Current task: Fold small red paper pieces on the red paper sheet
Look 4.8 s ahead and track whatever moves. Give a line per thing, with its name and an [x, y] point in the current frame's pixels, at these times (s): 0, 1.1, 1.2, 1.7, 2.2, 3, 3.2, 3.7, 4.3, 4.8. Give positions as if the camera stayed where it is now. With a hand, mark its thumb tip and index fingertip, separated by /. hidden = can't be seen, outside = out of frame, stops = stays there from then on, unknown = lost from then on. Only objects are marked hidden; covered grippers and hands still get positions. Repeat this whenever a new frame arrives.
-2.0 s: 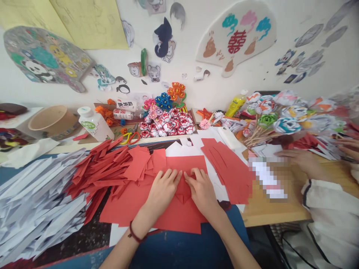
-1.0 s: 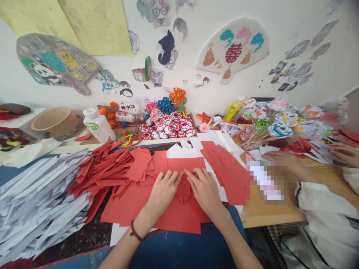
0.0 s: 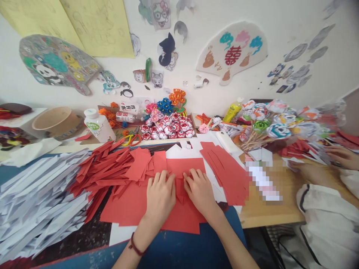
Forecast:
small folded red paper piece: [180, 188] [184, 181] [185, 181] [182, 182] stops
left hand: [172, 183]/[174, 178] [178, 175]/[176, 174] [176, 178]/[174, 176] [174, 180]/[173, 179] [173, 179]/[173, 178] [173, 176]/[179, 175] [172, 178]/[180, 175] [172, 184]/[179, 178] stops
right hand: [188, 179]/[184, 175] [192, 171]/[194, 177] [194, 172]/[197, 177] [191, 181]/[193, 182] [188, 181]/[190, 182] [191, 177]/[185, 178] [192, 179]/[185, 178] [190, 183]/[184, 181] [189, 184]/[185, 186] [194, 183]/[186, 185]

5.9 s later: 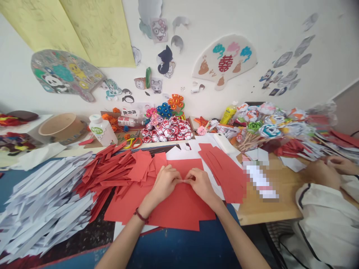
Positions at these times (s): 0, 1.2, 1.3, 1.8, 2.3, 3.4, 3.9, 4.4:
left hand: [182, 179]/[180, 182] [174, 174]/[174, 179] [174, 174]/[175, 179] [174, 179]/[176, 179] [173, 179]/[177, 179] [173, 179]/[177, 179] [181, 182]/[183, 178] [177, 179]/[182, 180]

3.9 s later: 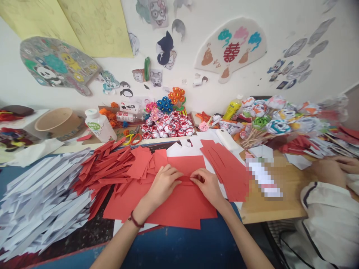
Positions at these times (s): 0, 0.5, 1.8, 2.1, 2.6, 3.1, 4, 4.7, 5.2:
small folded red paper piece: [186, 181] [184, 179] [185, 179] [185, 179] [185, 180] [185, 180] [186, 180] [186, 180] [175, 194]
left hand: [182, 180]/[184, 176] [178, 177]/[183, 178] [179, 181]/[182, 178] [179, 182]/[182, 178] [179, 183]/[182, 178] [177, 184]/[185, 178] [179, 180]/[177, 182] [180, 184]/[178, 188] [166, 195]/[169, 200]
right hand: [192, 177]/[192, 179] [190, 179]/[188, 178] [195, 179]/[187, 177] [192, 180]/[188, 181] [193, 181]/[189, 184] [191, 186]/[186, 177] [194, 179]/[192, 182] [195, 182]/[191, 182] [185, 189]/[182, 197]

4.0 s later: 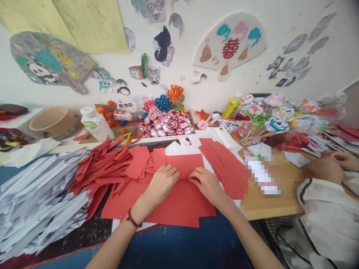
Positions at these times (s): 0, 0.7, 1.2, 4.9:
small folded red paper piece: [184, 179] [185, 179] [173, 194] [158, 181]
left hand: [178, 179]/[176, 181] [178, 183]/[177, 187] [164, 195]/[167, 200] [157, 181]/[161, 173]
right hand: [192, 178]/[191, 181] [193, 180]/[189, 181] [183, 188]/[181, 196] [217, 192]/[214, 179]

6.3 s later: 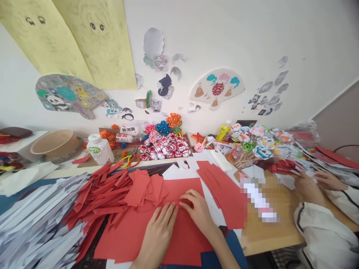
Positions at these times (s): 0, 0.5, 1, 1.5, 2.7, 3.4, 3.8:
left hand: [167, 221]/[178, 208] [165, 223]/[178, 207] [165, 223]/[177, 207] [171, 224]/[178, 208] [161, 218]/[168, 203] [180, 202]/[185, 202] [175, 205]/[179, 210]
right hand: [184, 200]/[181, 199] [190, 218]/[180, 205] [191, 219]/[180, 205] [189, 216]/[180, 206] [206, 214]/[194, 207] [186, 202]/[180, 195] [185, 201]/[183, 207]

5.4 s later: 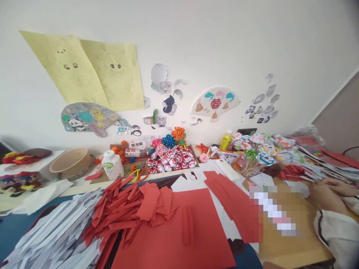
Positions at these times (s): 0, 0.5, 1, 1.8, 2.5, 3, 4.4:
small folded red paper piece: [187, 225] [187, 225] [186, 224] [191, 232] [192, 232] [192, 232] [186, 234]

